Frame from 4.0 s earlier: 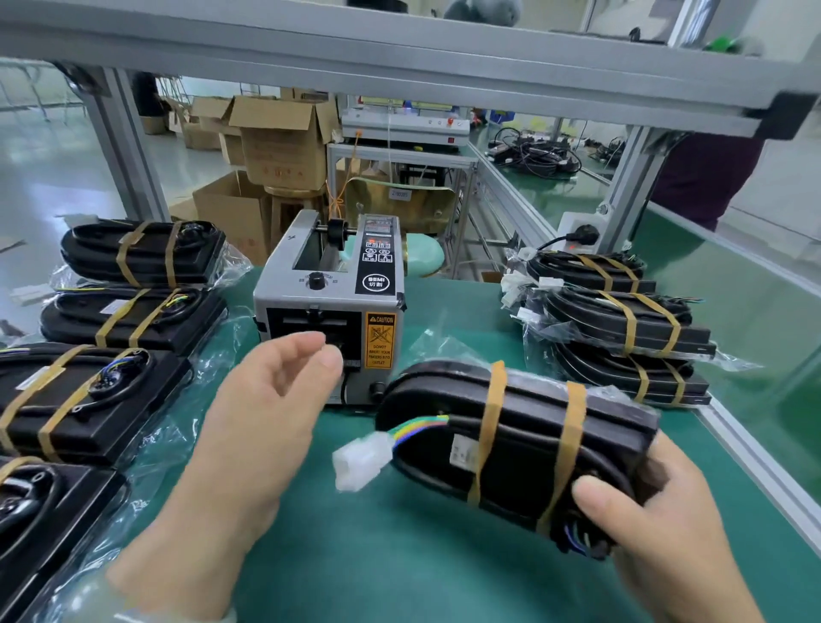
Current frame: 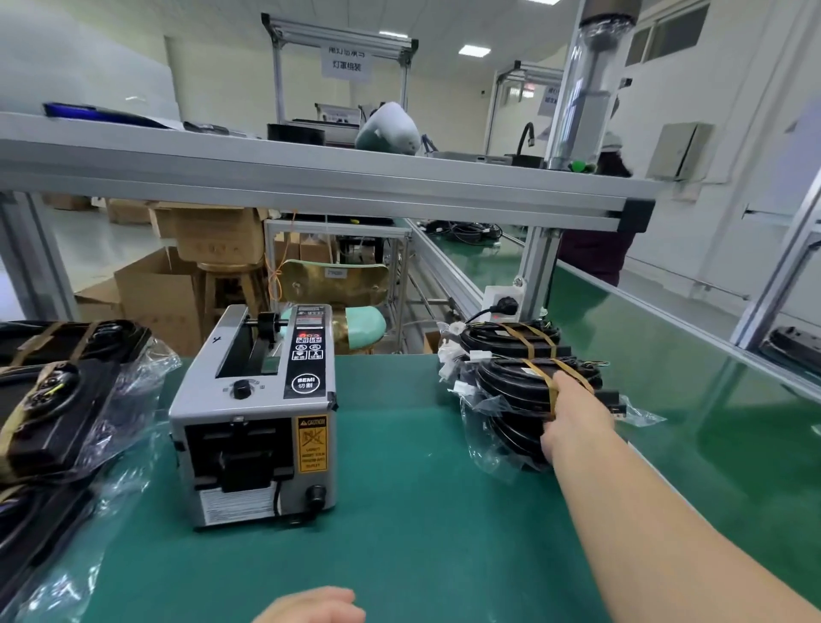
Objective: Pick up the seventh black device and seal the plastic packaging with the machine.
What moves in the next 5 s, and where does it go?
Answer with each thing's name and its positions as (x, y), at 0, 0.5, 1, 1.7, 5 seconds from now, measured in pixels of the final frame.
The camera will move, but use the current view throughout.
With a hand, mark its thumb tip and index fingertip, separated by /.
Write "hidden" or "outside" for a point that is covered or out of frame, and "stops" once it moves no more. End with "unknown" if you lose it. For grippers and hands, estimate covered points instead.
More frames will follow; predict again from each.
black oval device in plastic bag: hidden hidden (449, 457) (367, 561) hidden

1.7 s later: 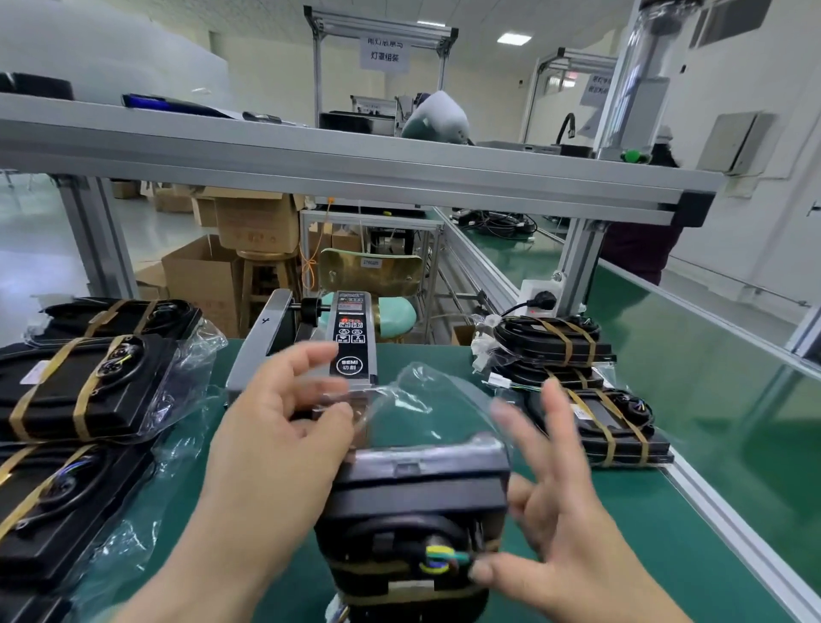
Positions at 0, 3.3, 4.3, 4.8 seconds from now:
black oval device in plastic bag: (413, 533) hidden (441, 542) (440, 545)

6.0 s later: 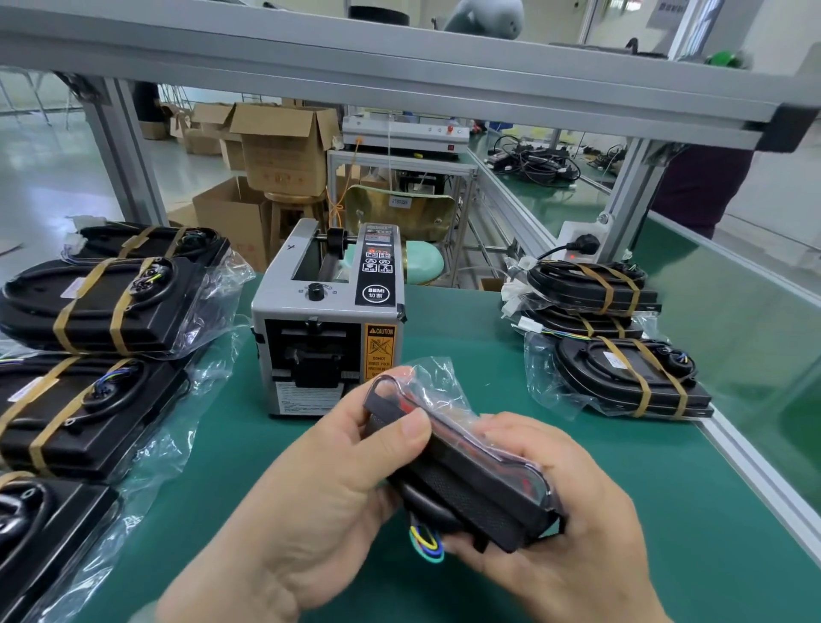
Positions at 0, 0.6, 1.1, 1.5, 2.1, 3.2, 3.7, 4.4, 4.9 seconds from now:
black oval device in plastic bag: (459, 466) (484, 477) (469, 464) (470, 466) (465, 464) (460, 465) (460, 467) (462, 460) (463, 475)
left hand: (434, 439)/(445, 384) (317, 396)/(330, 393) (309, 345)/(320, 351) (310, 337)/(314, 346) (344, 374)/(351, 390) (393, 411)/(404, 410) (400, 413)/(400, 432) (408, 404)/(420, 387) (350, 381)/(384, 383)
right hand: (435, 534)/(481, 414) (505, 546)/(481, 431) (479, 535)/(467, 415) (476, 544)/(465, 418) (468, 551)/(467, 431) (461, 557)/(464, 432) (463, 557)/(465, 435) (469, 532)/(463, 419) (487, 566)/(501, 438)

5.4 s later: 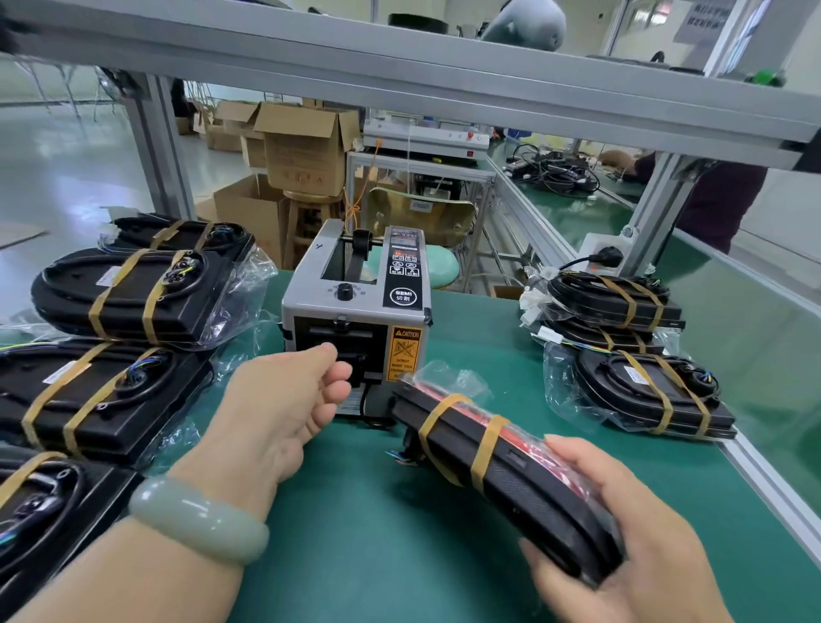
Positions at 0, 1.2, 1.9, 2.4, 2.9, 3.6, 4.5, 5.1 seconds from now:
black oval device in plastic bag: (503, 473) (493, 480) (483, 479) (484, 480) (484, 481) (494, 471) (505, 470) (507, 466)
left hand: (333, 343)/(337, 355) (433, 427)/(429, 433) (489, 499)/(498, 511) (493, 496)/(500, 500) (496, 501)/(494, 486) (458, 437)/(471, 434) (534, 452)/(531, 412) (513, 427)/(534, 397)
right hand: (525, 555)/(533, 438) (560, 512)/(536, 439) (581, 489)/(527, 466) (590, 487)/(528, 467) (590, 487)/(529, 467) (603, 481)/(540, 465) (600, 467)/(544, 460) (605, 462)/(548, 455)

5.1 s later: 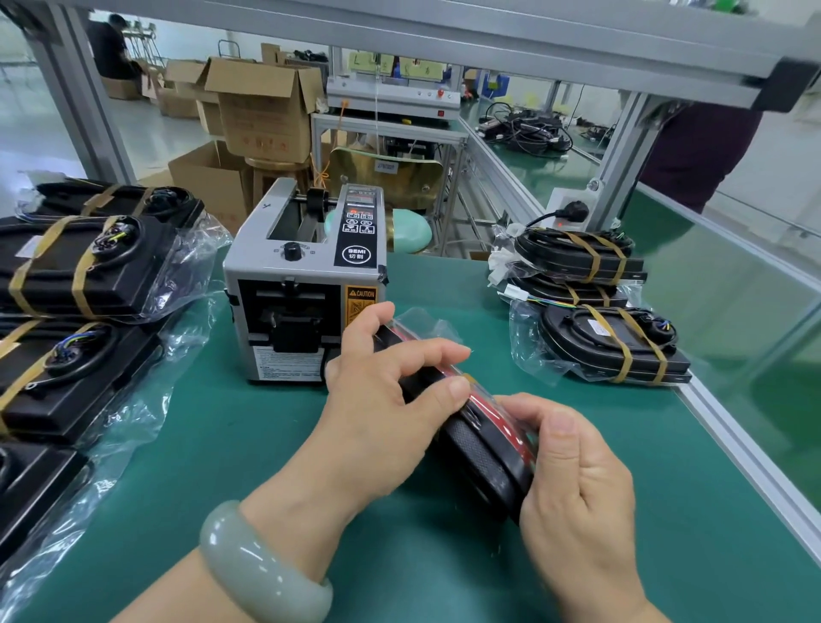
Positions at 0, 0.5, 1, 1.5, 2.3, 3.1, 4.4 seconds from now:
black oval device in plastic bag: (462, 419) (466, 413) (486, 414) (455, 414) (464, 380) (464, 389) (437, 416)
left hand: (468, 381)/(486, 348) (459, 366)/(493, 344) (472, 452)/(472, 358) (417, 456)/(429, 347) (289, 316)/(295, 326) (293, 324)/(295, 331) (374, 382)/(389, 394)
right hand: (558, 409)/(504, 406) (564, 398)/(504, 402) (681, 359)/(652, 293) (472, 486)/(462, 374) (434, 457)/(467, 351) (438, 462)/(469, 357) (418, 473)/(440, 379)

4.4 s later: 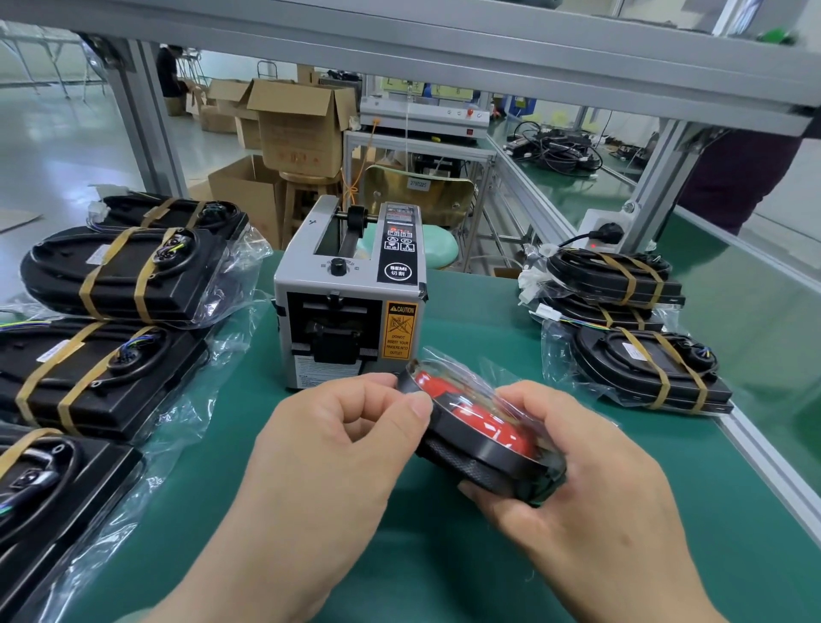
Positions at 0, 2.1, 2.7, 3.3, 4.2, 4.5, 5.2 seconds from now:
black oval device in plastic bag: (482, 434) (464, 414) (466, 438) (466, 435) (463, 441) (462, 446) (457, 451)
left hand: (425, 397)/(436, 410) (405, 420)/(421, 341) (410, 355)/(413, 335) (430, 418)/(392, 445) (319, 338)/(329, 341) (330, 321)/(331, 333) (321, 330)/(330, 334)
right hand: (460, 490)/(484, 398) (507, 487)/(550, 270) (466, 490)/(463, 372) (466, 490)/(470, 379) (474, 494)/(457, 375) (480, 525)/(456, 409) (471, 556)/(459, 425)

